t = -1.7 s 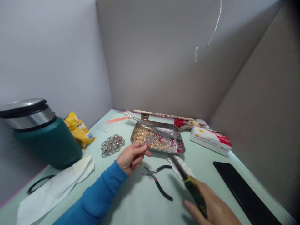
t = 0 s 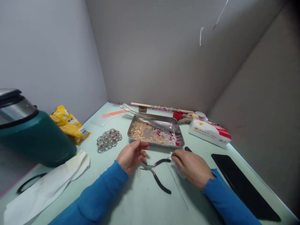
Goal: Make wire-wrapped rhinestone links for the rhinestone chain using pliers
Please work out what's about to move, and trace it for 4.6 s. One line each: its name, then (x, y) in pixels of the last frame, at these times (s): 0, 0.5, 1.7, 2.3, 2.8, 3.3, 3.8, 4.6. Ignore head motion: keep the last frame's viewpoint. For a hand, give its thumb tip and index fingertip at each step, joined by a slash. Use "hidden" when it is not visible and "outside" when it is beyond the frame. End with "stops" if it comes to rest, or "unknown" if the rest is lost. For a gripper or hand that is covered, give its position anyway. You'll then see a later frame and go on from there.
thin silver wire piece: (140, 153) (141, 150) (158, 154) (163, 162) (158, 154) (158, 155) (154, 157) (162, 152)
crumpled white tissue: (174, 159) (175, 154) (182, 151) stops
left hand: (142, 140)/(148, 144) (143, 138)/(149, 143) (160, 156)/(157, 161) (159, 164)/(158, 169) (161, 160)/(157, 162) (158, 155)/(158, 154) (157, 150)/(151, 152) (153, 145)/(148, 148)
right hand: (175, 156)/(174, 160) (180, 159)/(178, 160) (159, 150)/(157, 152) (161, 161)/(161, 160) (158, 154)/(162, 158) (153, 157)/(156, 163) (153, 159)/(156, 160) (156, 153)/(159, 153)

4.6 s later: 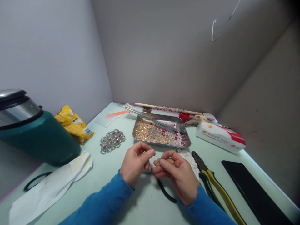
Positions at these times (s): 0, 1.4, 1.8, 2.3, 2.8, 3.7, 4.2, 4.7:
small black-handled pliers: (159, 181) (159, 181) (159, 181) (159, 181) (157, 175) (172, 161) stops
thin silver wire piece: (166, 157) (162, 153) (156, 161) (165, 164) (155, 154) (157, 152) stops
left hand: (157, 150)/(152, 152) (160, 160)/(157, 164) (152, 163)/(150, 170) (164, 166)/(161, 168) (154, 155)/(155, 153) (156, 154)/(159, 152) stops
right hand: (160, 158)/(163, 158) (173, 152)/(173, 159) (175, 172)/(177, 179) (167, 156)/(167, 165) (161, 198)/(160, 174) (175, 163)/(172, 167) (173, 164)/(171, 169) (172, 165)/(167, 164)

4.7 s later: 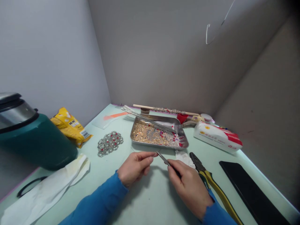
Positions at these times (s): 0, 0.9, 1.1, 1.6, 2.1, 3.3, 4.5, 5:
small black-handled pliers: (168, 164) (167, 165) (166, 166) (156, 172) (157, 169) (153, 189) stops
thin silver wire piece: (155, 155) (156, 154) (154, 154) (148, 161) (150, 158) (157, 164) (136, 145) (136, 142)
left hand: (154, 157)/(157, 155) (154, 158)/(158, 154) (152, 157)/(156, 156) (147, 157)/(148, 165) (149, 157)/(152, 159) (160, 160)/(157, 163) (138, 143)/(138, 143) (138, 141)/(137, 141)
right hand: (170, 167)/(165, 166) (168, 166)/(163, 164) (167, 168)/(163, 165) (161, 175)/(158, 170) (162, 174)/(159, 167) (161, 166)/(161, 170) (152, 163)/(149, 166) (169, 157)/(168, 159)

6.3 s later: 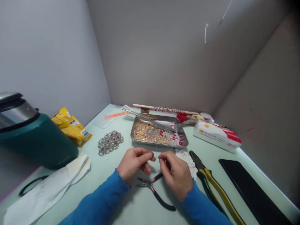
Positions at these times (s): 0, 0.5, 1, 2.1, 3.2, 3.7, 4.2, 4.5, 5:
thin silver wire piece: (156, 156) (155, 154) (155, 159) (162, 167) (161, 166) (161, 166) (160, 162) (161, 163) (158, 160)
left hand: (154, 153)/(154, 157) (156, 154)/(153, 155) (157, 159)/(159, 160) (165, 171)/(165, 170) (161, 164)/(157, 164) (160, 164)/(160, 166) (158, 160)/(157, 162) (158, 160)/(157, 162) (157, 156)/(156, 160)
right hand: (162, 160)/(159, 161) (163, 161)/(158, 163) (162, 163)/(156, 165) (165, 155)/(167, 159) (171, 155)/(172, 159) (170, 152)/(170, 157) (176, 148)/(176, 149) (187, 145)/(187, 145) (170, 151)/(171, 153)

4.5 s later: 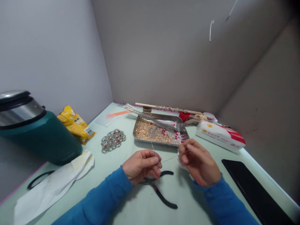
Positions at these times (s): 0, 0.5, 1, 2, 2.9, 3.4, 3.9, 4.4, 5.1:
thin silver wire piece: (164, 161) (161, 159) (163, 160) (163, 163) (163, 161) (162, 160) (162, 157) stops
left hand: (161, 159)/(160, 160) (160, 154)/(159, 159) (161, 157)/(160, 162) (162, 160)/(160, 164) (163, 159)/(159, 161) (162, 156)/(158, 157) (160, 154)/(157, 156) (161, 155)/(159, 157) (157, 154)/(157, 157)
right hand: (190, 144)/(190, 144) (173, 150)/(174, 152) (174, 150)/(173, 152) (172, 152)/(171, 153) (172, 153)/(171, 153) (173, 150)/(172, 152) (173, 150)/(172, 152) (174, 152)/(172, 154) (169, 165)/(161, 161)

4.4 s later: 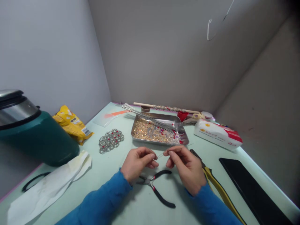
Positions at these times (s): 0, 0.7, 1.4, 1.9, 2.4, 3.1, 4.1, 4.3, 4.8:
left hand: (158, 154)/(157, 157) (155, 154)/(155, 157) (156, 162)/(159, 166) (160, 160)/(157, 161) (158, 155)/(154, 158) (160, 162)/(158, 163) (161, 159)/(157, 158) (159, 161)/(160, 163) (162, 157)/(159, 163)
right hand: (171, 152)/(169, 153) (167, 165)/(158, 161) (168, 155)/(164, 156) (172, 151)/(170, 152) (170, 156)/(169, 150) (162, 158)/(162, 160) stops

